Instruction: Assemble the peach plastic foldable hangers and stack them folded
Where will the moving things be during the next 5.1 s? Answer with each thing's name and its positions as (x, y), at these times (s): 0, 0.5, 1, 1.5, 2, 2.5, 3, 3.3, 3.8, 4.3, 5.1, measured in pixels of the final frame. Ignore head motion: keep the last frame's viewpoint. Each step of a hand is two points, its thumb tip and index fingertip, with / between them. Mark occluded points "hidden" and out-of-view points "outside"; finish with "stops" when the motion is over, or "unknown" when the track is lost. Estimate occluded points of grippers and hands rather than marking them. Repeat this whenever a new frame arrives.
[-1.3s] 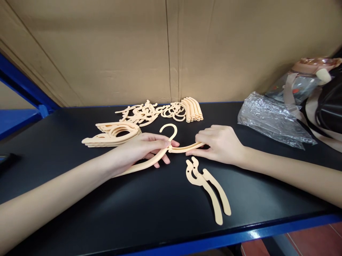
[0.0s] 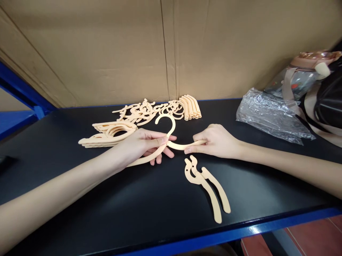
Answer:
peach hanger body with hook and two arms: (168, 143) (170, 147) (175, 149) (178, 146) (190, 139) stops
peach notched hanger extension piece: (206, 185) (206, 185) (206, 185) (206, 185) (206, 185) (206, 185) (206, 185) (206, 185) (206, 185) (205, 184) (177, 207)
left hand: (171, 139)/(177, 140) (175, 144)/(175, 158) (177, 148)/(173, 161) (176, 149)/(167, 164) (179, 156)/(180, 152) (174, 150)/(181, 145) (175, 151)/(182, 147) (182, 171)/(192, 165) (179, 175)/(189, 171) (177, 168)/(185, 170) (170, 160)/(176, 162)
right hand: (183, 153)/(209, 149) (185, 149)/(192, 136) (186, 146)/(185, 130) (189, 148)/(177, 143) (190, 136)/(192, 136) (202, 131)/(194, 131) (194, 129)/(189, 129) (189, 135)/(187, 131) (189, 136)/(188, 135) stops

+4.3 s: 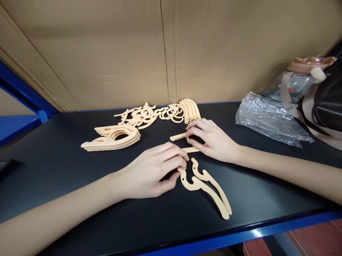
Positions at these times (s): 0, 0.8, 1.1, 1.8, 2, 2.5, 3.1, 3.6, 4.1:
peach notched hanger extension piece: (205, 188) (178, 210) (161, 210) (159, 151) (161, 151) (163, 149) (169, 152) (165, 152) (172, 146)
left hand: (178, 171)/(185, 174) (171, 163)/(176, 165) (175, 179)/(165, 185) (167, 151)/(161, 151) (167, 153)/(163, 151) (172, 149)/(161, 154) (177, 154)/(166, 156) (172, 152)/(166, 154) (173, 148)/(171, 149)
right hand: (189, 140)/(188, 140) (190, 141)/(188, 140) (190, 141)/(187, 140) (187, 158)/(181, 149) (189, 158)/(179, 150) (191, 157)/(182, 149) (191, 156)/(182, 148) (188, 156)/(188, 149) (190, 158)/(191, 154)

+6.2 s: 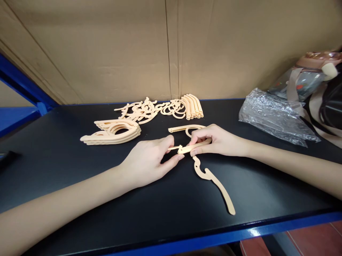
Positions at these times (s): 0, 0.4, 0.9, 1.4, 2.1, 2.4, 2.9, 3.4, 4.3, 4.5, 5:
peach notched hanger extension piece: (172, 149) (172, 149) (174, 152) (173, 153) (176, 155) (176, 157) (174, 159) (178, 148) (177, 153) (174, 150) (175, 153)
left hand: (181, 155)/(166, 157) (180, 154)/(165, 158) (180, 153)/(168, 156) (176, 153)/(167, 161) (177, 153)/(168, 164) (176, 154)/(164, 165) (170, 153)/(158, 161) (175, 147)/(167, 161) (174, 155)/(164, 165) (172, 146)/(159, 161) (173, 149)/(158, 164)
right hand: (193, 157)/(192, 153) (192, 155)/(192, 153) (192, 156)/(193, 153) (195, 159)/(192, 155) (197, 162)/(192, 157) (197, 166)/(192, 159) (198, 170)/(191, 162) (194, 164)/(189, 156) stops

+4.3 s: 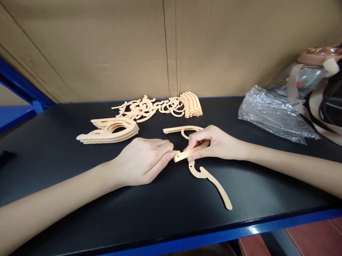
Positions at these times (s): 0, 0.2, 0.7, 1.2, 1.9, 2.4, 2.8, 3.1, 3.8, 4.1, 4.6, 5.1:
peach hanger body with hook and two arms: (189, 139) (190, 137) (189, 138) (189, 140) (190, 139) (190, 138) (189, 137) (188, 138) (188, 134) (187, 133) (184, 134) (169, 140)
peach notched hanger extension piece: (175, 152) (172, 149) (173, 151) (173, 154) (173, 155) (171, 154) (165, 155) (164, 157) (178, 139) (176, 142) (171, 139) (165, 124)
left hand: (171, 153)/(162, 164) (169, 145)/(156, 160) (170, 148)/(155, 163) (170, 155)/(161, 164) (171, 157)/(163, 160) (170, 154)/(163, 160) (170, 155)/(162, 159) (167, 157)/(162, 160) (162, 148)/(173, 152) (175, 154)/(173, 141) (164, 139)/(167, 136) (165, 137)/(169, 134)
right hand: (192, 163)/(187, 157) (191, 160)/(188, 154) (191, 160)/(189, 155) (192, 161)/(187, 156) (191, 160)/(187, 155) (189, 160)/(186, 154) (186, 159)/(183, 151) (190, 141)/(188, 141) (192, 132)/(188, 133) (193, 131)/(187, 132) (194, 127)/(193, 130) (193, 142)/(186, 140)

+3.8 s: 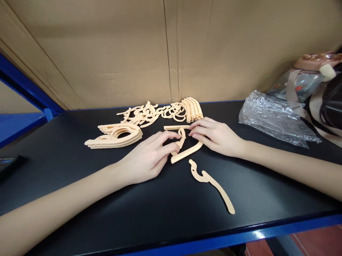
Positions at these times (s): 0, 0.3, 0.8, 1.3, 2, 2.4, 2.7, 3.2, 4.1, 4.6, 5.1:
peach hanger body with hook and two arms: (190, 138) (189, 137) (186, 138) (171, 145) (160, 159) (157, 155) (158, 149) (155, 147) (156, 146) (157, 145) (157, 143)
peach notched hanger extension piece: (181, 143) (178, 146) (174, 143) (168, 129) (169, 136) (169, 136) (165, 137) (157, 140) (160, 139) (163, 136) (162, 135)
peach notched hanger extension piece: (213, 182) (213, 182) (213, 182) (213, 182) (213, 182) (212, 181) (206, 164) (202, 153) (193, 156) (193, 155) (193, 148)
left hand: (166, 152)/(176, 156) (178, 158)/(175, 145) (167, 144)/(170, 141) (168, 142)/(172, 138) (163, 143)/(168, 143) (156, 144)/(166, 144) (173, 153)/(178, 144) (174, 167)/(176, 168) (183, 164)/(177, 162) (181, 160)/(176, 159) (181, 161)/(175, 166)
right hand: (194, 136)/(190, 137) (195, 136)/(189, 136) (196, 131)/(195, 134) (195, 146)/(188, 144) (195, 164)/(186, 155) (196, 194)/(207, 172) (200, 163)/(204, 164) (201, 159)/(205, 157) (196, 157)/(199, 158) (194, 159)/(198, 158) (195, 150)/(196, 154)

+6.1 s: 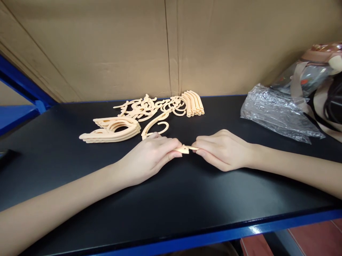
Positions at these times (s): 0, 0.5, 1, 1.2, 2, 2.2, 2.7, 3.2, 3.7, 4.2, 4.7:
peach notched hanger extension piece: (195, 149) (195, 141) (196, 147) (197, 151) (196, 145) (196, 147) (197, 149) (196, 151) (195, 146) (195, 150) (196, 153)
left hand: (180, 153)/(179, 155) (179, 149)/(178, 151) (180, 152)/(178, 153) (182, 153)/(178, 155) (181, 153)/(178, 153) (181, 154)/(179, 154) (180, 154)/(186, 150) (181, 155)/(188, 149) (180, 154)/(187, 146) (180, 156)/(184, 152) (182, 156)/(183, 151)
right hand: (199, 152)/(198, 153) (200, 143)/(197, 151) (201, 151)/(199, 152) (200, 154)/(198, 153) (202, 148)/(200, 154) (201, 148)/(200, 154) (202, 152)/(200, 153) (198, 154)/(204, 152) (200, 147)/(201, 153) (198, 154)/(200, 155) (196, 156)/(203, 153)

